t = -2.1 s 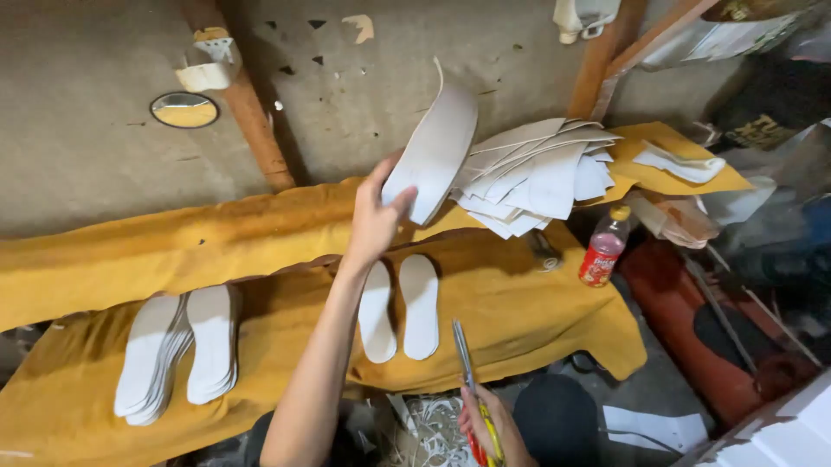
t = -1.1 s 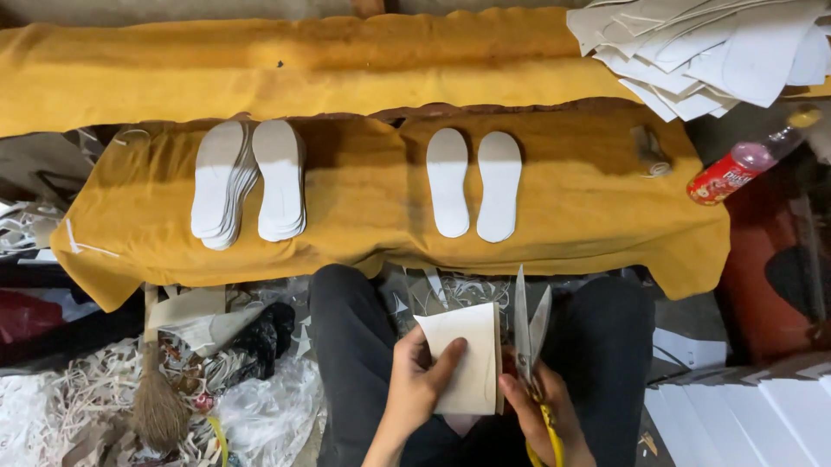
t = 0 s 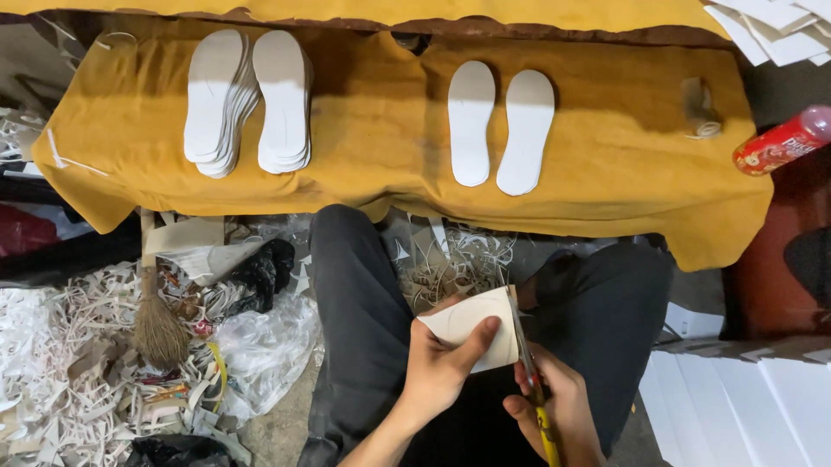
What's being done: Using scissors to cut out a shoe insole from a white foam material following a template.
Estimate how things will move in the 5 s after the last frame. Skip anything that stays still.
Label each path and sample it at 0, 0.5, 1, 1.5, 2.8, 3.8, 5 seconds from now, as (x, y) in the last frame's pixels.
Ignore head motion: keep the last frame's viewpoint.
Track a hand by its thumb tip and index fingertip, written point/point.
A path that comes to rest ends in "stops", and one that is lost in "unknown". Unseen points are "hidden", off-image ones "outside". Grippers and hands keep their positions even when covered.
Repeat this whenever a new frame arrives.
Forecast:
white foam insole blank: (473, 327) (469, 333) (471, 339) (477, 344) (470, 353) (435, 333) (422, 351)
scissors with red and yellow handles: (531, 374) (527, 371) (529, 375) (530, 379) (544, 377) (519, 361) (515, 366)
left hand: (493, 320)/(483, 333) (489, 315)/(458, 348) (495, 324)/(472, 353) (499, 336)/(486, 353) (500, 351)/(509, 351) (473, 373)/(495, 341) (499, 329)/(502, 373)
right hand: (501, 389)/(508, 355) (498, 399)/(508, 370) (498, 406)/(510, 378) (501, 420)/(509, 386) (506, 419)/(526, 363) (491, 397)/(495, 353) (500, 421)/(503, 383)

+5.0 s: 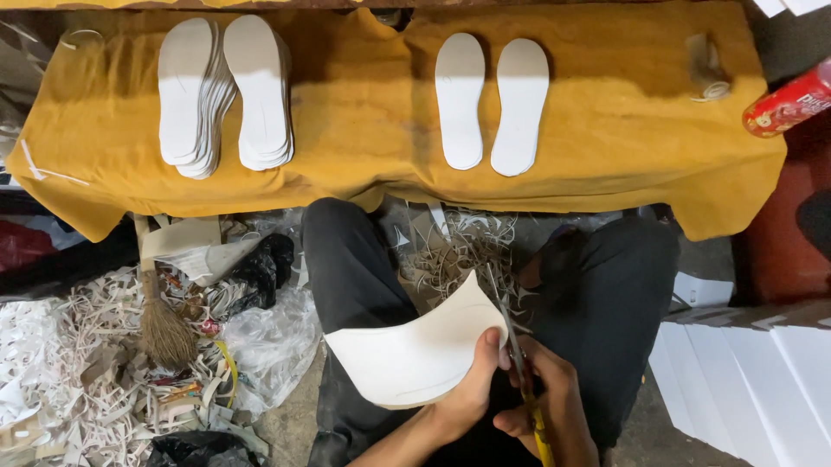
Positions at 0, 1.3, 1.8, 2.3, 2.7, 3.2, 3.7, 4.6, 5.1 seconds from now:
white foam insole blank: (418, 353) (413, 330) (426, 333) (424, 328) (424, 328) (429, 326) (430, 318) (437, 300) (415, 278)
scissors with red and yellow handles: (518, 361) (527, 368) (529, 369) (526, 370) (527, 371) (536, 372) (540, 375) (546, 379) (546, 381)
left hand: (497, 327)/(504, 371) (481, 314)/(493, 343) (500, 326)/(502, 360) (486, 325)/(493, 359) (488, 325)/(494, 362) (495, 334)/(486, 377) (496, 342)/(484, 370) (498, 351)/(492, 324) (471, 312)/(461, 286)
right hand: (503, 421)/(507, 376) (505, 416)/(501, 359) (511, 412)/(500, 363) (508, 419)/(500, 360) (505, 419)/(506, 368) (510, 420)/(514, 370) (511, 424)/(525, 375) (523, 427)/(536, 388) (519, 417)/(531, 366)

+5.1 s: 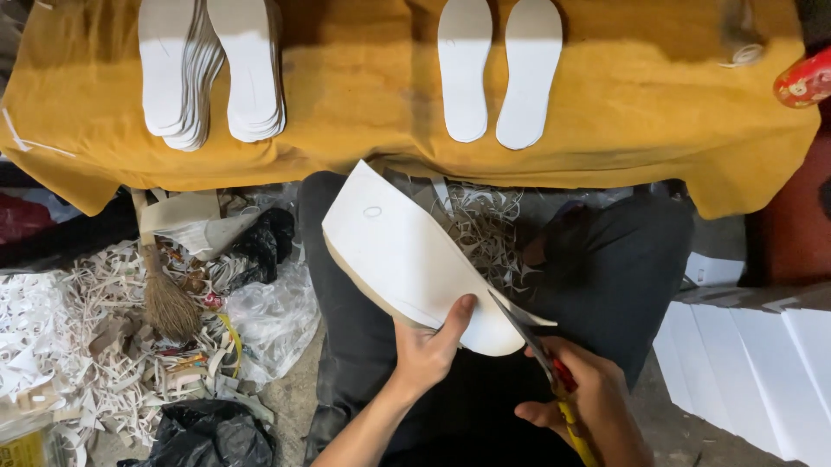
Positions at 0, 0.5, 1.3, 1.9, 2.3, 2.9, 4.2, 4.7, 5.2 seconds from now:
white foam insole blank: (410, 259) (412, 256) (442, 262) (438, 257) (437, 254) (448, 258) (456, 238) (475, 227) (479, 215)
scissors with red and yellow handles: (547, 366) (546, 368) (539, 368) (536, 373) (532, 371) (519, 364) (530, 365) (544, 363) (546, 360)
left hand: (469, 297)/(460, 268) (466, 294)/(454, 258) (464, 286)/(463, 255) (478, 287)/(467, 254) (474, 283)/(464, 248) (475, 280)/(471, 243) (474, 258)/(471, 234) (515, 254)/(507, 228) (517, 243)/(506, 225)
right hand: (517, 403)/(531, 350) (511, 404)/(535, 358) (502, 404)/(528, 371) (495, 402)/(518, 377) (492, 399)/(512, 373) (486, 389)/(493, 367) (500, 377)/(507, 369) (511, 370)/(516, 353) (511, 367)/(523, 372)

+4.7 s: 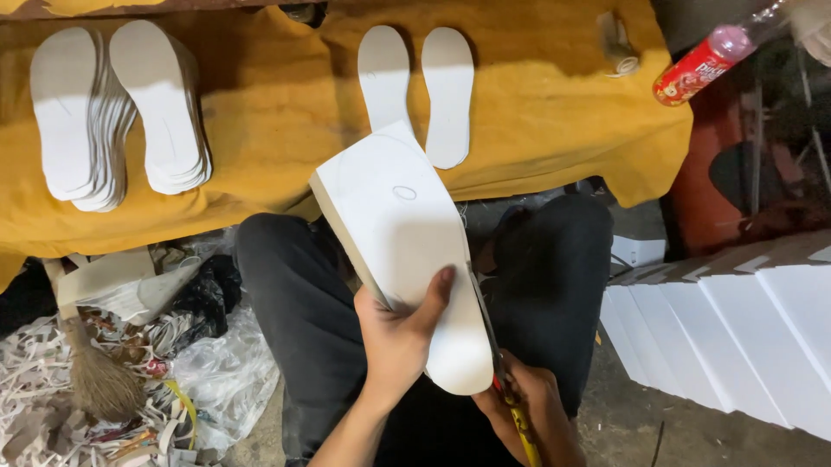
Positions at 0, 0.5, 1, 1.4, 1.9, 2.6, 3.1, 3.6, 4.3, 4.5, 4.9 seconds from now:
white foam insole blank: (408, 254) (410, 242) (411, 250) (415, 256) (427, 267) (437, 279) (441, 285) (446, 293) (438, 313) stops
scissors with red and yellow handles: (500, 371) (501, 368) (500, 371) (505, 383) (506, 390) (512, 392) (512, 387) (513, 389) (511, 377) stops
left hand: (448, 275)/(438, 250) (449, 263)/(437, 247) (450, 271)/(442, 248) (454, 275)/(442, 255) (467, 283)/(452, 261) (480, 294)/(461, 267) (484, 300)/(459, 268) (476, 306)/(464, 273) (456, 296)/(450, 276) (454, 295)/(448, 276) (458, 301)/(453, 285)
right hand: (470, 385)/(473, 366) (470, 381)/(482, 384) (472, 385)/(476, 371) (469, 387)/(473, 369) (475, 375)/(472, 375) (481, 371)/(487, 372) (487, 371)/(490, 379) (501, 370)/(497, 387) (501, 380)/(493, 357) (499, 384)/(490, 366) (498, 379)/(497, 353)

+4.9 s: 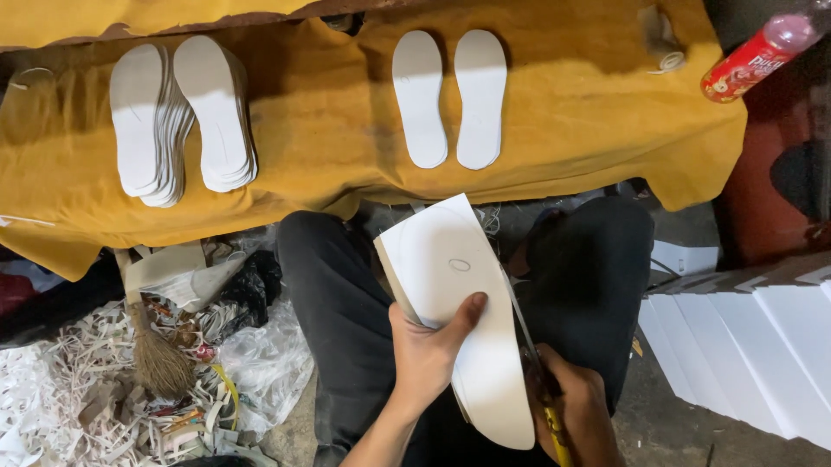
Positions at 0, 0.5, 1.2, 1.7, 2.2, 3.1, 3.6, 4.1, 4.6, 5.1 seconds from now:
white foam insole blank: (460, 314) (460, 317) (465, 318) (466, 323) (457, 334) (451, 348) (453, 354) (449, 358) (445, 360) (440, 368)
left hand: (481, 297)/(477, 282) (481, 299)/(477, 282) (485, 304)/(482, 287) (486, 311)/(484, 293) (465, 294)/(458, 310) (458, 302)/(455, 323) (462, 315)/(458, 334) (464, 316)/(426, 356) (457, 312)/(420, 355) (466, 324)/(425, 364)
right hand: (523, 379)/(523, 353) (521, 380)/(525, 355) (519, 379)/(533, 355) (521, 379)/(535, 351) (509, 390)/(518, 377) (509, 393)/(520, 378) (509, 392)/(530, 386) (509, 396)/(523, 372) (510, 400)/(528, 377) (513, 404)/(530, 374)

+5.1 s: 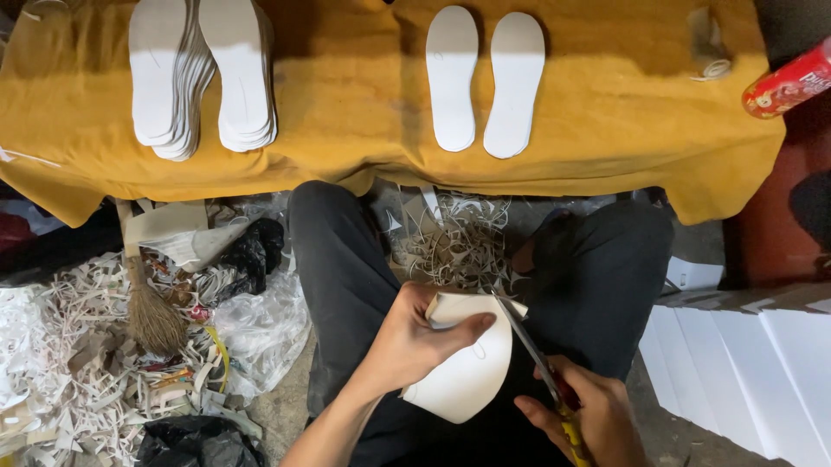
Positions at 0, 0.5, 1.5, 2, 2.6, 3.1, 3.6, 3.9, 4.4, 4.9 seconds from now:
white foam insole blank: (465, 357) (457, 367) (454, 364) (405, 296) (388, 299) (397, 303) (401, 302) (395, 303) (397, 300) (390, 300)
scissors with red and yellow handles: (551, 380) (569, 385) (578, 349) (571, 311) (518, 361) (509, 364) stops
left hand: (496, 315)/(450, 351) (499, 332)/(442, 352) (500, 346)/(467, 352) (355, 315)/(407, 291) (471, 315)/(449, 287) (471, 311)/(467, 305) (478, 306)/(486, 320) (475, 304)/(484, 316) (476, 303)/(479, 305) (467, 299)/(470, 304)
right hand: (520, 400)/(539, 372) (533, 410)/(554, 368) (539, 348)/(536, 342) (534, 305)/(526, 321) (499, 388)/(487, 363) (491, 390)/(482, 365) (489, 385)/(487, 369) (494, 399)/(485, 367) (492, 395)/(490, 371) (490, 405)/(490, 370)

